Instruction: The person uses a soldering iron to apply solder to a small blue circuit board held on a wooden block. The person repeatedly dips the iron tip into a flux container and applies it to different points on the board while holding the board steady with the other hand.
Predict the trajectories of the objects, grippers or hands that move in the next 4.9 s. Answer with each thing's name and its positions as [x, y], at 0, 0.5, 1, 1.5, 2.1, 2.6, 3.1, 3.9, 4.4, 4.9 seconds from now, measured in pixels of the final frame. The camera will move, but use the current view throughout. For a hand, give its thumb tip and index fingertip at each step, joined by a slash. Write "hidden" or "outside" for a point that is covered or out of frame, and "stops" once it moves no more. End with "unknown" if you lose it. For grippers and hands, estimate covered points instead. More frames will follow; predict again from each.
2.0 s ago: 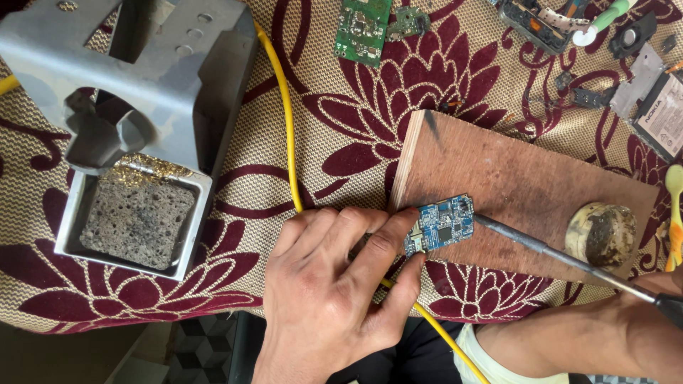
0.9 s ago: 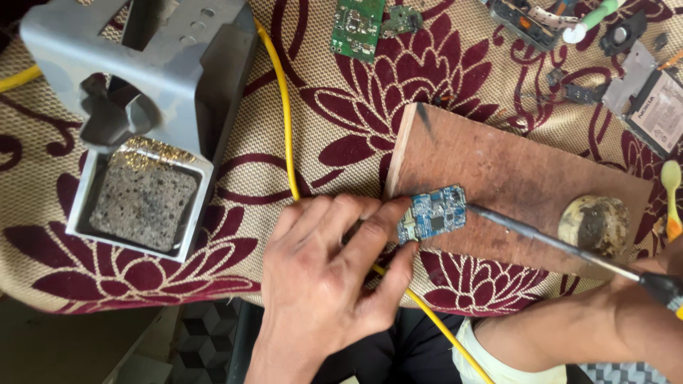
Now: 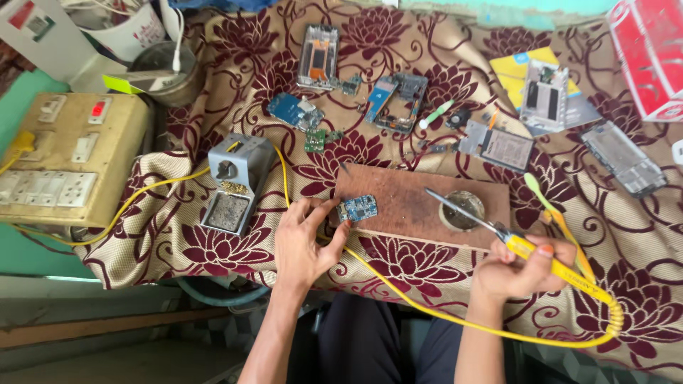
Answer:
yellow-handled soldering iron: [507, 238] [510, 248] [517, 245] [527, 222] [488, 207] [604, 267] [533, 192] [521, 195] [460, 196] [459, 199]
small blue circuit board: [357, 209] [363, 205] [357, 203] [351, 200] [361, 191] [347, 189] [345, 193] [345, 187] [342, 191] [340, 186]
left hand: [347, 224]/[336, 199] [348, 217]/[339, 191] [343, 216]/[338, 189] [344, 214]/[332, 191] [352, 215]/[343, 188] [338, 209]/[326, 181] [336, 211]/[322, 186] [337, 206]/[324, 182] stops
right hand: [554, 248]/[540, 246] [551, 256]/[534, 252] [551, 258]/[532, 248] [542, 228]/[546, 220] [500, 203]/[500, 189] [616, 258]/[599, 248] [560, 187]/[556, 185] [552, 191]/[545, 187] [489, 187]/[486, 186] [484, 187]/[485, 188]

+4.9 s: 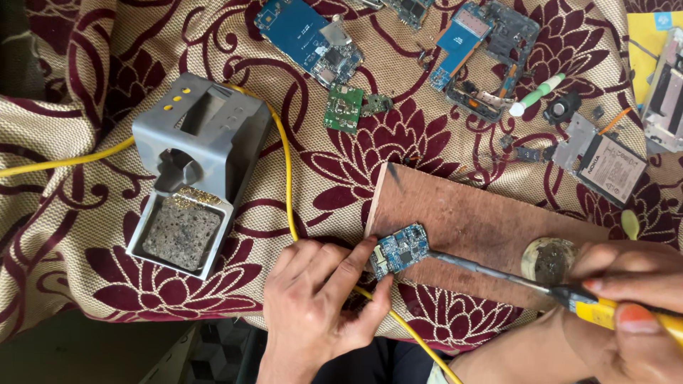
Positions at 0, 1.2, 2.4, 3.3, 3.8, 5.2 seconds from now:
yellow-handled soldering iron: [569, 297] [588, 315] hidden hidden hidden hidden
right hand: [629, 308]/[617, 295] [643, 301]/[632, 291] unknown

